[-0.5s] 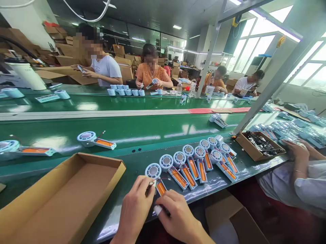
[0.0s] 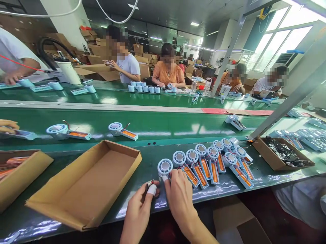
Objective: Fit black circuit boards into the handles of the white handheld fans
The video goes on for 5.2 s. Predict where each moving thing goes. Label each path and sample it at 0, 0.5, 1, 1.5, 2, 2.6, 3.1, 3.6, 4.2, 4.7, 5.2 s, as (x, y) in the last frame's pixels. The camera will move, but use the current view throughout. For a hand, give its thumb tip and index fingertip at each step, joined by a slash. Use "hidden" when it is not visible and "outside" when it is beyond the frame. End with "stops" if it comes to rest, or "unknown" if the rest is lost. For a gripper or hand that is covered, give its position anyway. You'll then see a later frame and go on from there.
pale blue-white handheld fan: (166, 171) (165, 171) (164, 171) (161, 175) (163, 177) (164, 175) (163, 173) (166, 184) stops
black circuit board: (151, 184) (148, 185) (150, 184) (151, 190) (150, 189) (156, 189) hidden hidden (151, 192) (154, 190) (151, 197)
left hand: (156, 186)/(157, 186) (155, 180)/(159, 182) (157, 180)/(161, 180) (161, 183)/(163, 187) (153, 188)/(158, 191) (152, 197)/(158, 191) unknown
right hand: (169, 179)/(168, 179) (172, 182)/(164, 185) (171, 178)/(164, 177) (168, 185)/(159, 183) (163, 186)/(162, 192) (162, 189)/(162, 195) (157, 192)/(157, 189) (164, 187)/(163, 177) (159, 187)/(154, 191) (161, 190)/(153, 192) (162, 185)/(160, 192)

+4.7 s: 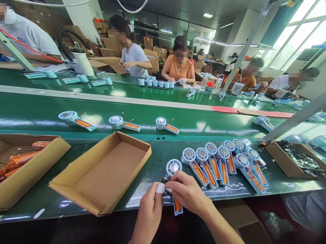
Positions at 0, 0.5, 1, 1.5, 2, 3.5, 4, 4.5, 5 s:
black circuit board: (164, 184) (161, 191) (155, 192) (157, 189) (158, 189) hidden hidden (185, 195) (192, 197)
left hand: (162, 186)/(165, 195) (160, 193)/(164, 181) (161, 189)/(166, 183) (158, 191)/(161, 177) (153, 197)/(168, 183) unknown
right hand: (171, 186)/(163, 187) (172, 180)/(170, 188) (170, 179)/(163, 181) (173, 192)/(169, 199) (177, 180)/(166, 179) (168, 188)/(166, 181) unknown

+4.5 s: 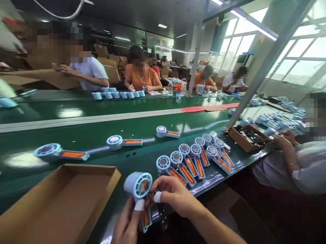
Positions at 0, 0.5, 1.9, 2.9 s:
pale blue-white handheld fan: (146, 197) (145, 196) (142, 195) (135, 191)
black circuit board: (160, 207) (167, 205) (155, 211) (143, 206)
right hand: (151, 203)/(150, 193) (155, 210)/(153, 198) (152, 216)/(151, 204) (148, 216)/(140, 189)

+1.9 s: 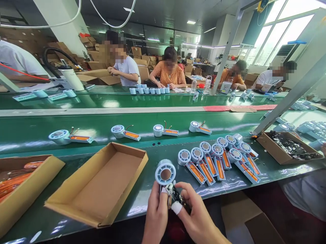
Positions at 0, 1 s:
black circuit board: (177, 197) (166, 190)
right hand: (174, 200)/(173, 190) (170, 200)/(165, 175)

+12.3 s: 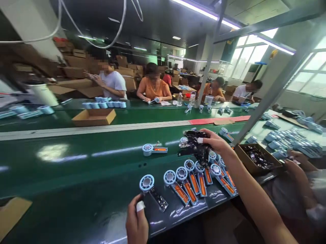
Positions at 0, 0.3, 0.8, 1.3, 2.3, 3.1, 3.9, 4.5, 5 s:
bunch of black circuit boards: (196, 146) (118, 182) (105, 204) (99, 208) stops
pale blue-white handheld fan: (175, 185) (175, 185) (175, 185) (175, 185) (175, 185) (175, 185) (169, 181) (170, 183) (167, 187)
black circuit board: hidden (171, 155) (171, 155) (171, 155) (166, 153) (131, 225) (166, 203) (153, 208) (154, 207)
left hand: (138, 203)/(138, 197) (88, 219)/(95, 208) (99, 207)/(86, 200) (137, 180)/(147, 171) (114, 210)/(120, 200) (136, 204)/(139, 207) (163, 210)/(167, 199) (163, 203)/(163, 202) (163, 203)/(163, 201)
right hand: (196, 140)/(197, 134) (115, 176)/(122, 165) (158, 172)/(152, 167) (195, 176)/(188, 174) (170, 152)/(167, 154) (133, 221)/(131, 227) (175, 190)/(169, 187) (174, 191)/(171, 195) (174, 193)/(169, 195)

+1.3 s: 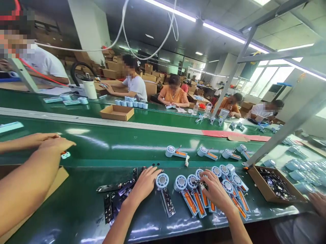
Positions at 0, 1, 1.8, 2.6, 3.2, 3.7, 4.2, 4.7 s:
pale blue-white handheld fan: (184, 192) (184, 192) (184, 192) (181, 186) (181, 188) (180, 191) (174, 203) (183, 198)
black circuit board: (187, 161) (181, 158) (147, 218) (178, 206) (166, 208) (168, 206) (166, 209) (174, 209)
left hand: (151, 178)/(160, 172) (130, 201)/(134, 193) (151, 200)/(151, 204) (173, 214)/(176, 204) (173, 207)/(172, 206) (174, 206)/(173, 205) (174, 209)/(174, 209) (177, 210)/(176, 221)
right hand: (206, 187)/(198, 184) (183, 158)/(180, 159) (146, 216)/(143, 221) (185, 197)/(179, 192) (184, 198)/(180, 201) (184, 199)/(179, 200) (178, 211)/(171, 209) (184, 208)/(178, 208)

